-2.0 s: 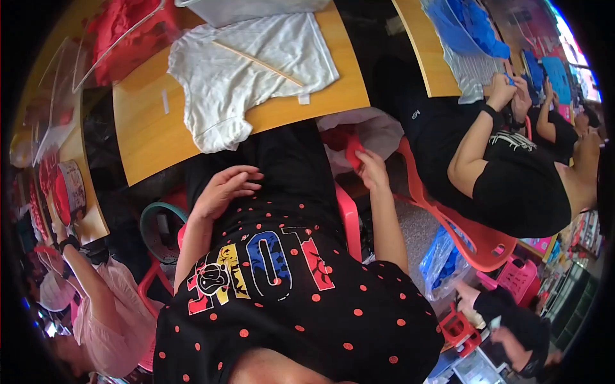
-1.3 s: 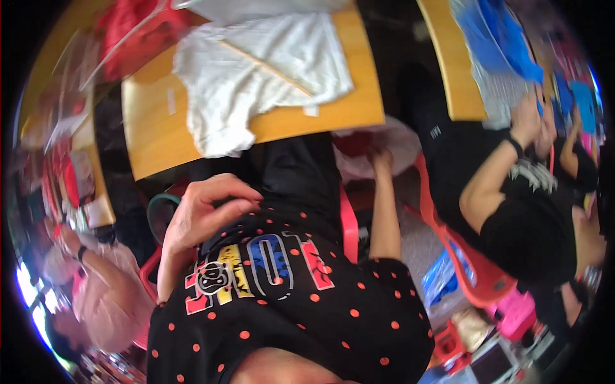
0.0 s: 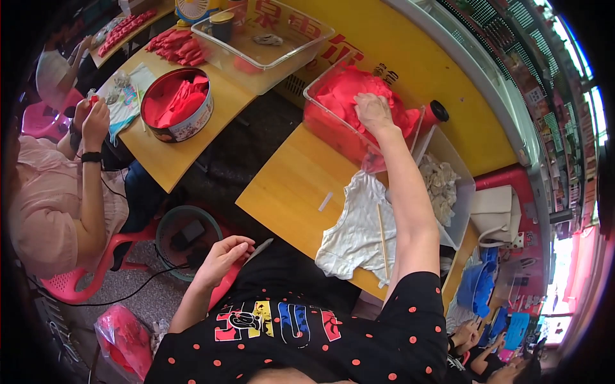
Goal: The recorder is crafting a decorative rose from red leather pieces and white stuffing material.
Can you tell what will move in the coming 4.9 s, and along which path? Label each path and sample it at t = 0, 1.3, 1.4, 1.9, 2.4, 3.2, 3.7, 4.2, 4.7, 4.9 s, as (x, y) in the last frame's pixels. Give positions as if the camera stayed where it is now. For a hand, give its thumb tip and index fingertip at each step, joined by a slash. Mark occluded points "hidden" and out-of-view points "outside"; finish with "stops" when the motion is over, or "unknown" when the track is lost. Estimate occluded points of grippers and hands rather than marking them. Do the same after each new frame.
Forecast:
red leather petal piece: hidden (340, 241) (343, 242) (346, 243) (339, 240) (329, 233) (326, 243) (326, 247) (319, 247) (319, 248)
left hand: (246, 245)/(255, 243) (344, 241)/(345, 236) (340, 239)/(342, 236) (329, 240)/(334, 244) (334, 251)/(330, 253) (326, 241)/(323, 241) (324, 250)/(323, 251) (320, 247)/(322, 238) (309, 246)/(319, 237) (311, 252)/(325, 245)
right hand: (357, 103)/(357, 102) (355, 248)/(349, 244) (356, 249)/(351, 246) (357, 249)/(354, 245) (340, 255)/(343, 245) (345, 253)/(349, 250) (335, 253)/(338, 251) (323, 258)/(326, 257) (314, 258)/(318, 258) (315, 261)/(318, 260)

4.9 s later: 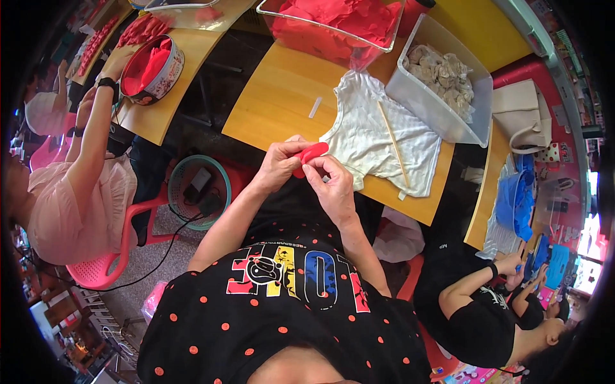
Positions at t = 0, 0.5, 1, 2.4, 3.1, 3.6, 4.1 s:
left hand: (305, 161)/(319, 150) (308, 155)/(312, 147) (315, 162)/(315, 163) (309, 160)/(302, 162) (307, 160)/(306, 154) stops
right hand: (308, 167)/(311, 167) (307, 167)/(311, 169) (326, 156)/(329, 154) (329, 160)/(324, 159) (327, 164)/(322, 163) (313, 170)/(314, 168) (308, 170)/(311, 168)

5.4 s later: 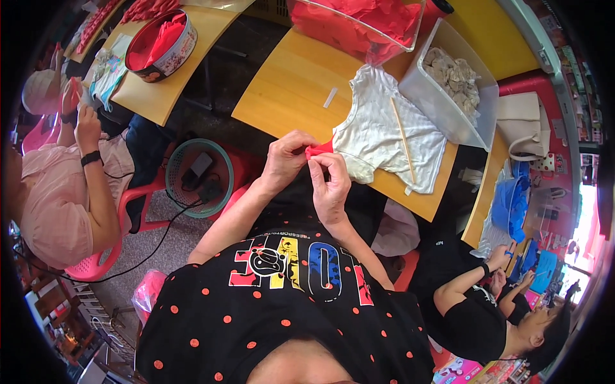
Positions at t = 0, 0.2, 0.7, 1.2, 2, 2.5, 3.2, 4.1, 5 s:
red leather petal piece: (320, 150) (310, 141) (320, 152) (319, 149) (310, 148) (306, 150) (307, 153) (306, 156) (310, 162)
left hand: (312, 150)/(315, 143) (311, 146)/(311, 137) (316, 155)/(315, 146) (316, 154)/(317, 148) (314, 151)/(315, 143) (309, 149)/(314, 144) (312, 151)/(308, 147) (311, 152)/(310, 141) (308, 164)/(318, 159)
right hand: (313, 161)/(317, 159) (326, 159)/(327, 153) (335, 151)/(331, 146) (328, 150)/(331, 139) (317, 156)/(326, 153) (313, 162)/(320, 157) (312, 165)/(321, 161) (313, 162)/(319, 159) (321, 158)/(318, 155)

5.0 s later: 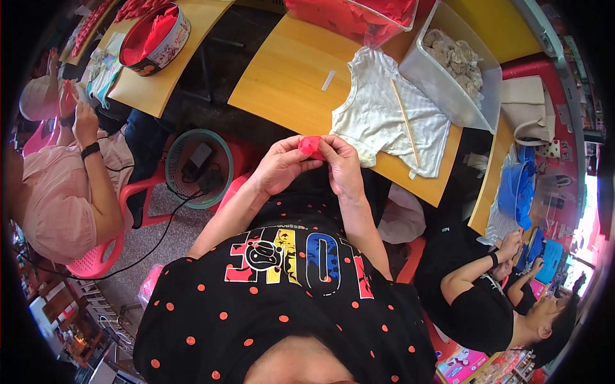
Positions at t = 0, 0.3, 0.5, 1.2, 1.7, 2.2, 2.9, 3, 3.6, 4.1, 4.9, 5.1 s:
red leather petal piece: (309, 146) (308, 140) (309, 141) (317, 140) (315, 137) (329, 123) (315, 121) (315, 121) (309, 115) (314, 124) (321, 129) (319, 129)
left hand: (307, 148)/(317, 142) (308, 141)/(313, 138) (309, 147)/(314, 143) (312, 143)/(320, 145) (312, 145)/(310, 142) (325, 144)/(326, 143) (306, 125)/(307, 125) (306, 126)/(307, 125) (302, 118)/(303, 119) (309, 121)/(309, 123) (315, 129)/(312, 124) (311, 126)/(309, 124)
right hand: (320, 142)/(317, 138) (312, 146)/(319, 135) (317, 142)/(322, 138) (341, 132)/(336, 131) (328, 144)/(327, 143) (345, 132)/(342, 129) (328, 133)/(324, 134) (327, 132)/(321, 134) (317, 132)/(320, 128) (326, 131)/(321, 134) (336, 130)/(338, 130) (333, 132)/(335, 129)

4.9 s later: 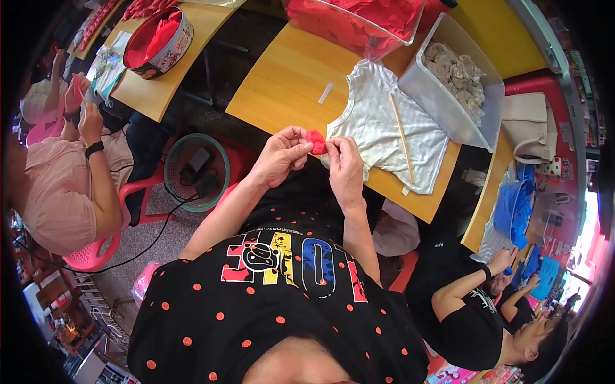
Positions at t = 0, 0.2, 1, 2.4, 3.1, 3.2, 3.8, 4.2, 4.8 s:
red leather petal piece: (315, 142) (314, 142) (314, 155) (309, 142) (302, 134) (304, 134) (317, 148) (321, 145) (321, 144)
wooden stick: (403, 137) (403, 137) (403, 137) (403, 137) (399, 129) (401, 128) (349, 120) (366, 129) (357, 148)
left hand: (309, 142)/(307, 137) (306, 139)/(303, 136) (302, 134)/(303, 122) (298, 120)/(298, 119) (304, 119)/(308, 118) (308, 120)/(311, 119) (324, 133)/(329, 137) (319, 125)/(325, 129) (321, 125)/(326, 133)
right hand: (330, 144)/(333, 144) (326, 146)/(329, 143) (331, 147)/(329, 150) (315, 155)/(315, 145) (403, 136)/(408, 129) (404, 143)/(408, 136) (334, 144)/(336, 141) (342, 145)/(345, 145) (340, 146)/(344, 141)

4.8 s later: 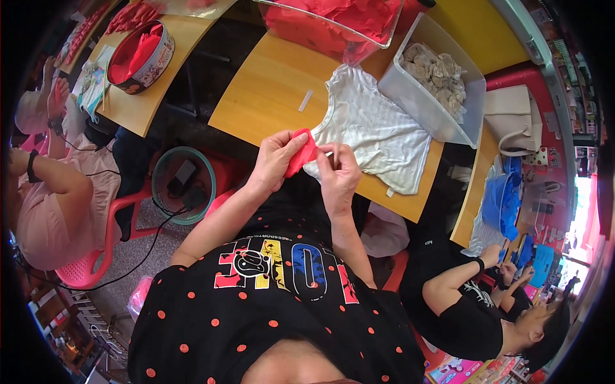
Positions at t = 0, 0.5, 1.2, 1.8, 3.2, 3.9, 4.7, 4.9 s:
red leather petal piece: (302, 152) (288, 134) (294, 149) (289, 148) (287, 143) (276, 134) (293, 140) (289, 137)
wooden stick: (337, 154) (325, 168) (315, 169) (308, 168) (301, 168) (314, 170) (316, 162) (310, 158)
left hand: (301, 133)/(306, 140) (282, 115)/(292, 118) (304, 142)/(300, 151) (295, 138)/(298, 143) (283, 121)/(292, 122) (264, 111)/(272, 112) (276, 156)/(285, 153) (275, 127)/(286, 114)
right hand: (321, 152)/(325, 148) (331, 184)/(328, 175) (318, 180)/(314, 170) (313, 177)/(306, 168) (305, 176)/(298, 167) (321, 187)/(314, 175) (319, 174)/(315, 162) (316, 176)/(313, 165)

